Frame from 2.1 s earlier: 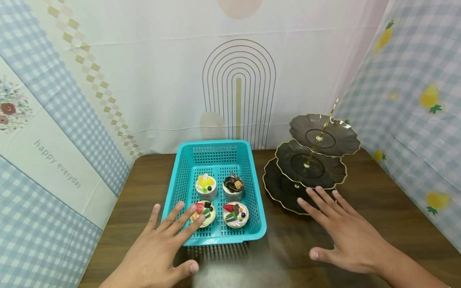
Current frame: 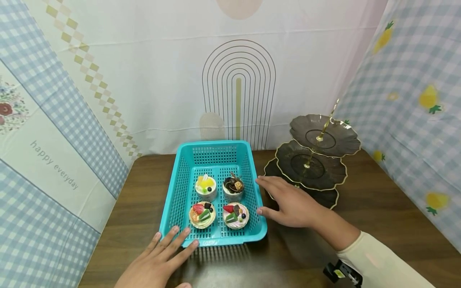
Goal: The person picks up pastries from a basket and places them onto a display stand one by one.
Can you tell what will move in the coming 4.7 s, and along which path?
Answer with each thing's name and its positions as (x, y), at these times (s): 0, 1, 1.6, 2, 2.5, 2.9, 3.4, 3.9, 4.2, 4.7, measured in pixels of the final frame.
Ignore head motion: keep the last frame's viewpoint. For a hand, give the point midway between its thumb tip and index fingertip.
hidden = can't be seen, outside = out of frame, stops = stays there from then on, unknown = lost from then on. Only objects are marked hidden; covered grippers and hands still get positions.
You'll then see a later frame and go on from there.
chocolate-topped pink layered cake: (233, 188) (233, 188) (233, 188) (233, 188) (231, 187) (230, 188) (228, 184) (229, 176) (232, 171) (239, 170)
right hand: (258, 194) (244, 187) (241, 186) (242, 193) (238, 192) (235, 192) (231, 183) (230, 174) (233, 169) (243, 167)

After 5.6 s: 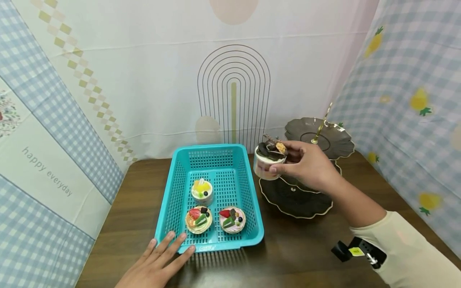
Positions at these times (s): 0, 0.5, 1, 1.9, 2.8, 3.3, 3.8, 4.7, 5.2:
chocolate-topped pink layered cake: (270, 158) (290, 145) (309, 136) (319, 137) stops
right hand: (275, 155) (294, 142) (315, 133) (324, 134) (343, 121) (321, 132) (267, 172) (229, 185) (222, 188)

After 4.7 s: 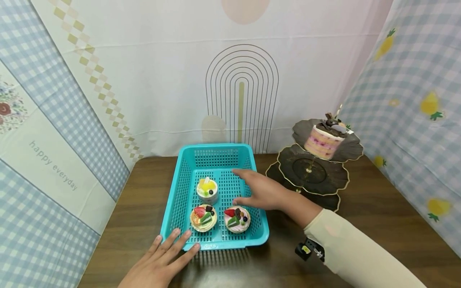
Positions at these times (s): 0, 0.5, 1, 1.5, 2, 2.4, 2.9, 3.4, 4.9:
right hand: (234, 185) (227, 188) (222, 190) unknown

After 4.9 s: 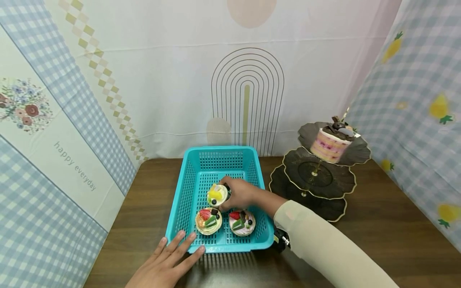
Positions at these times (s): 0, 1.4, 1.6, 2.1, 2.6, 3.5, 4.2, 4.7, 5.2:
small cake with yellow fruit topping: (218, 194) (242, 183) (250, 181) (269, 177) (285, 176) (313, 177) (321, 175) stops
right hand: (221, 197) (245, 180) (254, 178) (274, 174) (293, 173) (320, 175) stops

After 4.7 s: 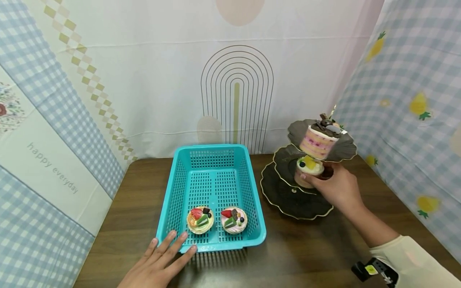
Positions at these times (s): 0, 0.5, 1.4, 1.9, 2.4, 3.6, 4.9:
pink cream fruit cupcake: (233, 220) (233, 220) (233, 220) (233, 220) (233, 220) (233, 220) (224, 211)
right hand: (311, 172) (312, 171) (309, 183) (266, 198) (242, 206) (239, 221) (227, 212)

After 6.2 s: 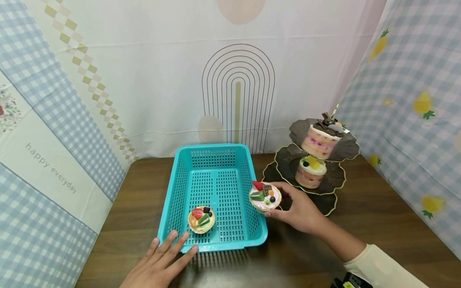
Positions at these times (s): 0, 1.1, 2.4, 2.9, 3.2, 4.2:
pink cream fruit cupcake: (265, 197) (295, 206) (316, 199) (314, 199) stops
right hand: (267, 198) (298, 208) (320, 202) (321, 203) (322, 203) (298, 217)

